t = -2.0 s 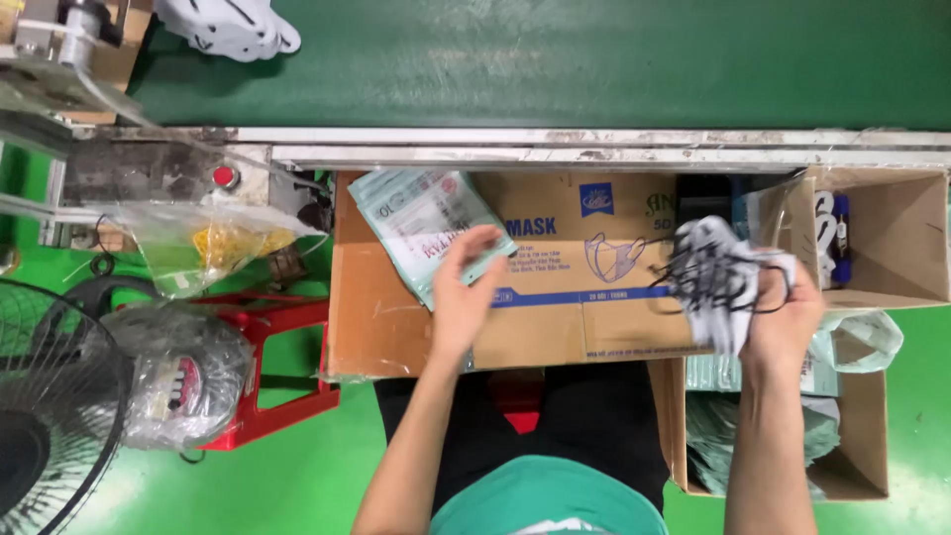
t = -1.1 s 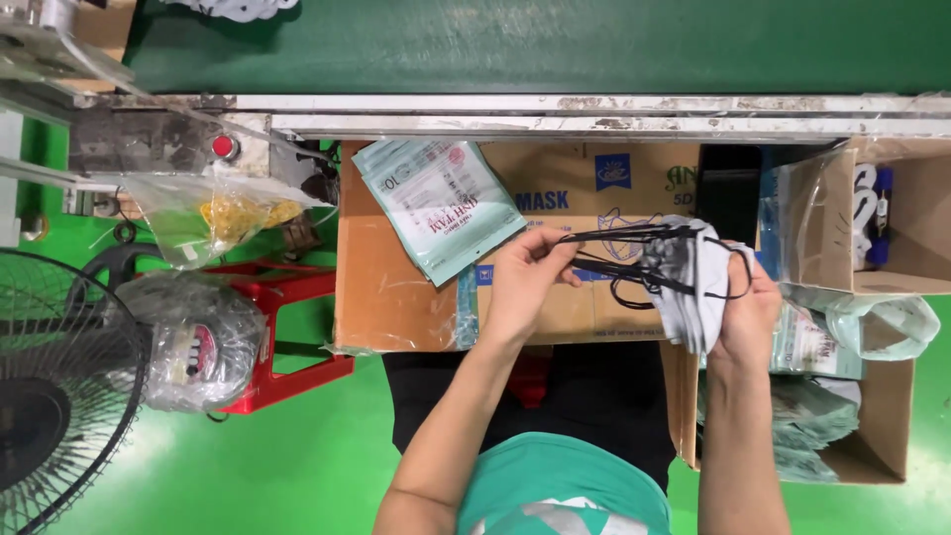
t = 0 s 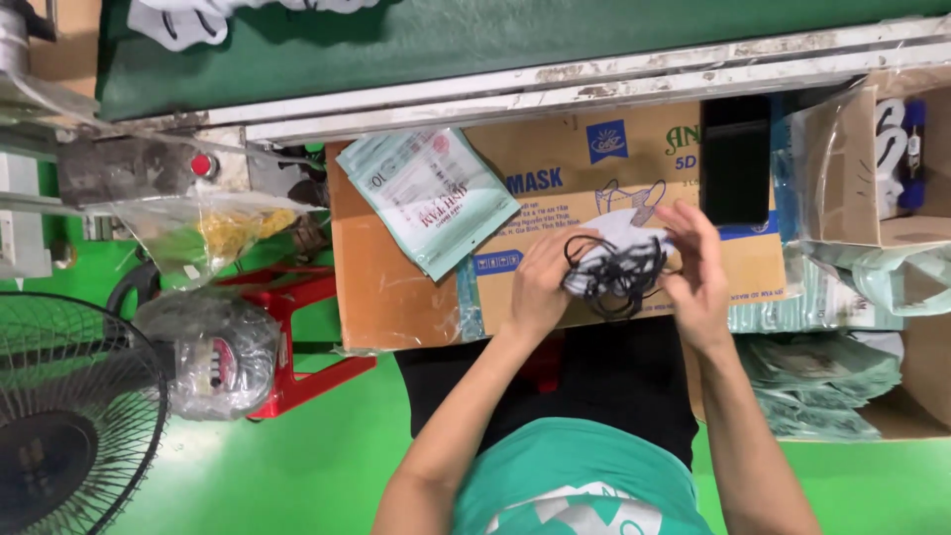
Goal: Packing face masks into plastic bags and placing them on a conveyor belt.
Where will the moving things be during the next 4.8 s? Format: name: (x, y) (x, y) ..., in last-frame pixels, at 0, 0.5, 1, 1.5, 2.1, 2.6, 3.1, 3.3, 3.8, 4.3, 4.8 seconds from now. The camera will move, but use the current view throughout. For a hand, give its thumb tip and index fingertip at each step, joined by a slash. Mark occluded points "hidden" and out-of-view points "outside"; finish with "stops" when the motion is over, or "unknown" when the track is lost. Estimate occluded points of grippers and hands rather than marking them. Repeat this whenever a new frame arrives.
stack of grey face masks: (615, 263) (599, 265) (631, 238) (613, 220) (588, 212) (598, 232) (645, 300) (624, 246) (626, 244) (635, 222) (597, 232)
single grey face mask: hidden hidden hidden (697, 202) (756, 345) (877, 352) stops
single grey face mask: hidden hidden hidden hidden hidden hidden (695, 231) (942, 133) hidden hidden hidden
left hand: (586, 260)/(595, 238) (584, 266)/(586, 245) (586, 269)/(583, 254) (591, 258)/(585, 252) (572, 255)/(567, 243) (576, 268)/(569, 253) (643, 304)/(632, 229) (610, 281)/(615, 257) (604, 275)/(609, 267) (614, 250)/(575, 165) (570, 268)/(549, 186)
right hand: (662, 273)/(678, 205) (640, 281)/(651, 262) (752, 227)/(746, 222) (684, 215)/(681, 207) (775, 354)/(769, 354) (941, 361)/(932, 358) (725, 258)/(735, 242) (897, 167)/(907, 152) outside (627, 263)/(697, 150) (601, 240)/(615, 204)

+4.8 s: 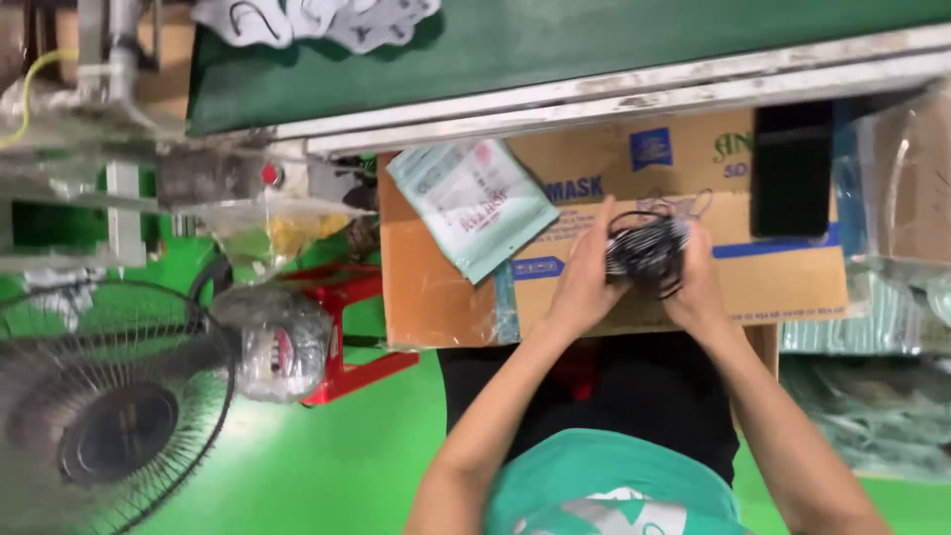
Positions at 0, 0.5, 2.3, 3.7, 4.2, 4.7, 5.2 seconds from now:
stack of grey face masks: (645, 250) (550, 242) (651, 280) (622, 318) hidden hidden hidden
mint green plastic bag: (475, 205) (460, 197) (638, 265) (616, 301) hidden hidden hidden
stack of grey face masks: hidden hidden outside outside outside (513, 65) (632, 268)
left hand: (615, 286)/(595, 203) (501, 242)/(500, 234) unknown
right hand: (649, 258)/(664, 222) (577, 231)/(576, 221) (656, 308)/(677, 275) (656, 299)/(651, 267) (913, 159)/(884, 156) (696, 213)/(755, 146) (635, 302)/(678, 202)

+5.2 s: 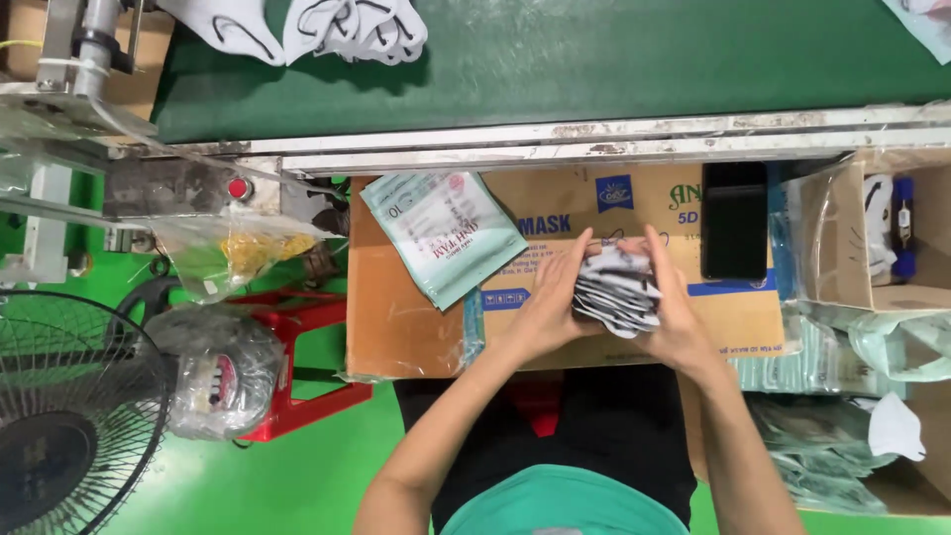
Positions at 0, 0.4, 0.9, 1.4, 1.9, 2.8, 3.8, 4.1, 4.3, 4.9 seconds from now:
stack of grey face masks: (615, 290) (618, 292) (630, 258) (507, 289) (548, 285) (559, 304) (586, 321) (607, 283) (822, 75) hidden
mint green plastic bag: (444, 235) (444, 235) (443, 232) (454, 235) (550, 203) (559, 295) (581, 314) (620, 277) (809, 66) hidden
stack of grey face masks: (357, 27) (357, 27) (357, 27) (357, 27) (357, 27) (357, 27) (357, 27) (357, 27) (340, 9) (608, 224)
left hand: (610, 333)/(586, 232) (621, 325)/(580, 229) (500, 281)/(499, 267) (479, 283)/(479, 260) (505, 290)/(478, 267) (570, 329)/(566, 289) (555, 299)/(552, 300) (569, 277)/(555, 238) (455, 131)/(394, 41) (630, 261)/(652, 246)
right hand: (608, 327)/(651, 234) (605, 309)/(674, 223) (651, 263)/(646, 255) (531, 269)/(527, 252) (587, 275)/(599, 247) (601, 314)/(606, 286) (628, 282)/(631, 280) (634, 263)/(646, 252) (787, 171)/(798, 166) (632, 253)/(646, 183)

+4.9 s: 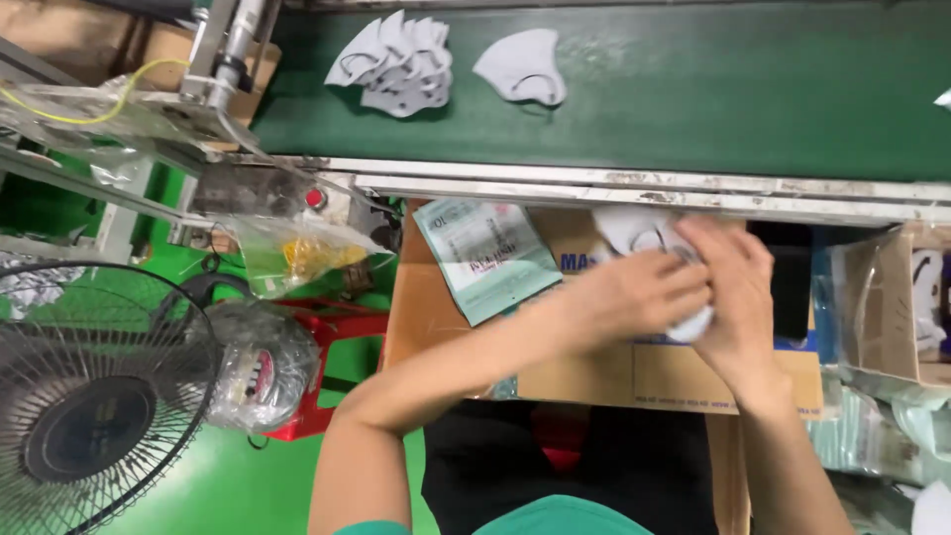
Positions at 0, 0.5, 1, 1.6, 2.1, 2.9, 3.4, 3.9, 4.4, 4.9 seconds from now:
stack of grey face masks: (658, 265) (687, 322) (660, 319) (652, 320) (615, 292) (593, 321) (589, 299) (610, 335) (637, 361) (640, 379)
single grey face mask: (522, 67) (623, 76) hidden hidden hidden hidden hidden hidden hidden hidden
mint green plastic bag: (487, 257) (487, 257) (487, 257) (487, 257) (480, 258) (559, 268) (542, 249) (617, 331) (645, 349) (651, 365)
left hand: (675, 303)/(699, 290) (606, 89)/(605, 83) (640, 362)/(624, 263) (625, 344)/(631, 275) (509, 294)/(508, 280) (599, 345)/(595, 335) (577, 314)/(567, 298) (613, 366)/(615, 330) (590, 334)/(594, 325) (608, 347)/(608, 341)
right hand: (678, 295)/(700, 230) (692, 333)/(716, 303) (644, 341)/(730, 264) (630, 344)/(703, 272) (649, 287)/(646, 273) (621, 316)/(634, 301) (636, 334)/(628, 315) (644, 362)/(644, 337) (701, 323)/(702, 313) (681, 339)/(683, 337)

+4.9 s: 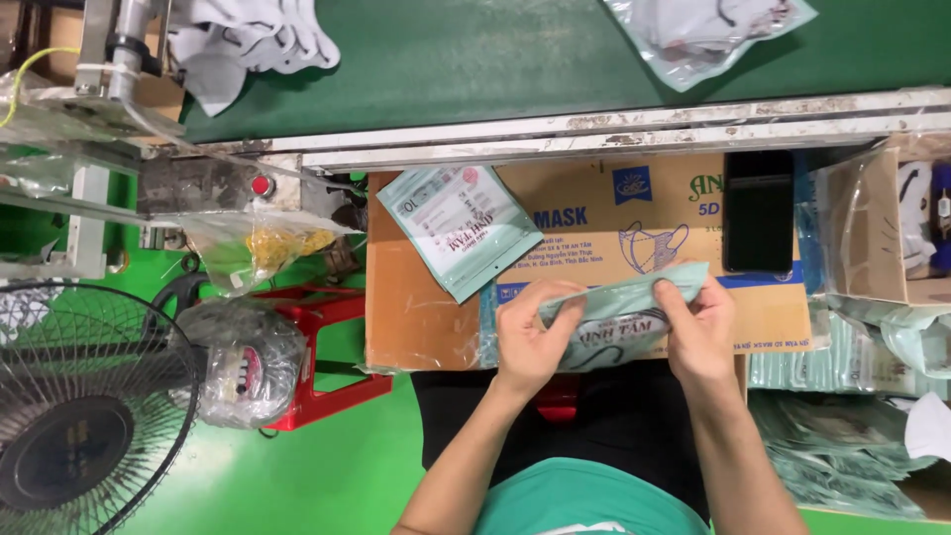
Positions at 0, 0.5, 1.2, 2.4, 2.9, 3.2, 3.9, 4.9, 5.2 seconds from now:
stack of grey face masks: (270, 34) (270, 34) (365, 24) (693, 112) (688, 189) (639, 246) (645, 275) (522, 296) (544, 305)
single grey face mask: hidden hidden (293, 66) (522, 133) hidden hidden hidden hidden hidden
single grey face mask: hidden hidden (224, 39) (224, 39) (360, 28) (560, 106) hidden hidden hidden
mint green plastic bag: (459, 229) (455, 218) (461, 238) (461, 238) (461, 238) (461, 238) (461, 238) (450, 224) (480, 237)
left hand: (579, 301)/(579, 295) (472, 262)/(422, 232) (419, 102)/(364, 14) (500, 143)/(476, 124) (425, 80)/(411, 27) (547, 130)/(552, 110) (637, 325)/(613, 221) (483, 274)/(483, 267) (513, 278)/(514, 263)
right hand: (658, 283)/(659, 281) (772, 206)/(794, 197) (555, 261)/(567, 219) (683, 132)/(704, 105) (681, 212)/(704, 171) (647, 265)/(665, 202) (619, 307)/(689, 217) (545, 281)/(542, 266) (559, 290)/(569, 284)

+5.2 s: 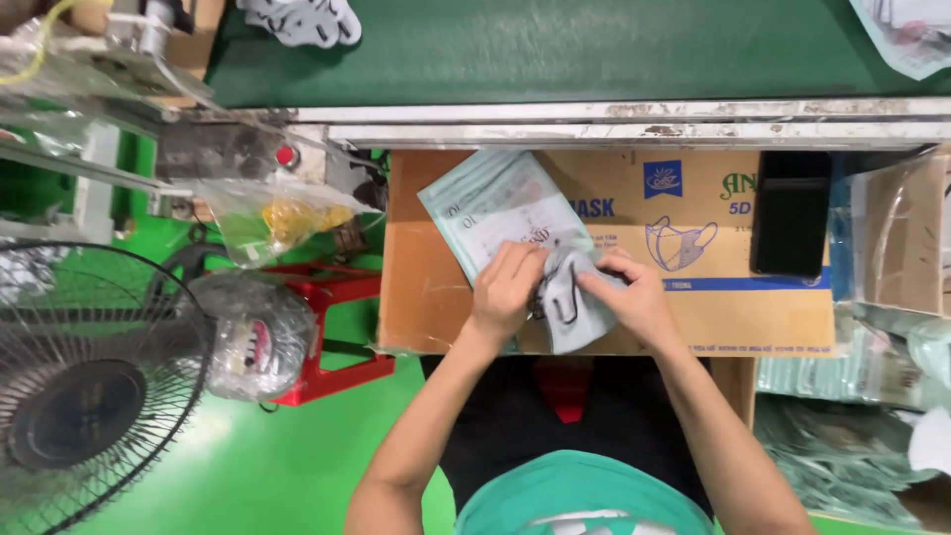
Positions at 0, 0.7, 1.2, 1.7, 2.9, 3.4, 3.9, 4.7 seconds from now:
stack of grey face masks: (574, 297) (600, 252) (580, 259) (629, 302) hidden hidden hidden hidden
mint green plastic bag: (513, 223) (556, 208) (574, 254) (650, 285) outside outside stops
stack of grey face masks: (305, 19) (305, 19) (305, 19) (305, 19) outside (554, 71) (740, 273) (663, 275)
left hand: (543, 267)/(546, 252) (592, 267)/(575, 267) (650, 355)/(665, 335) (580, 281)/(589, 275) (505, 83)/outside (586, 110)/(584, 97) (416, 15)/outside (650, 319)/(629, 212)
right hand: (584, 283)/(595, 277) (646, 263)/(653, 237) (644, 287)/(645, 269) (722, 280)/(778, 235) (929, 181)/(930, 166) (693, 203)/(731, 141) (731, 278)/(744, 255) (652, 306)/(724, 217)

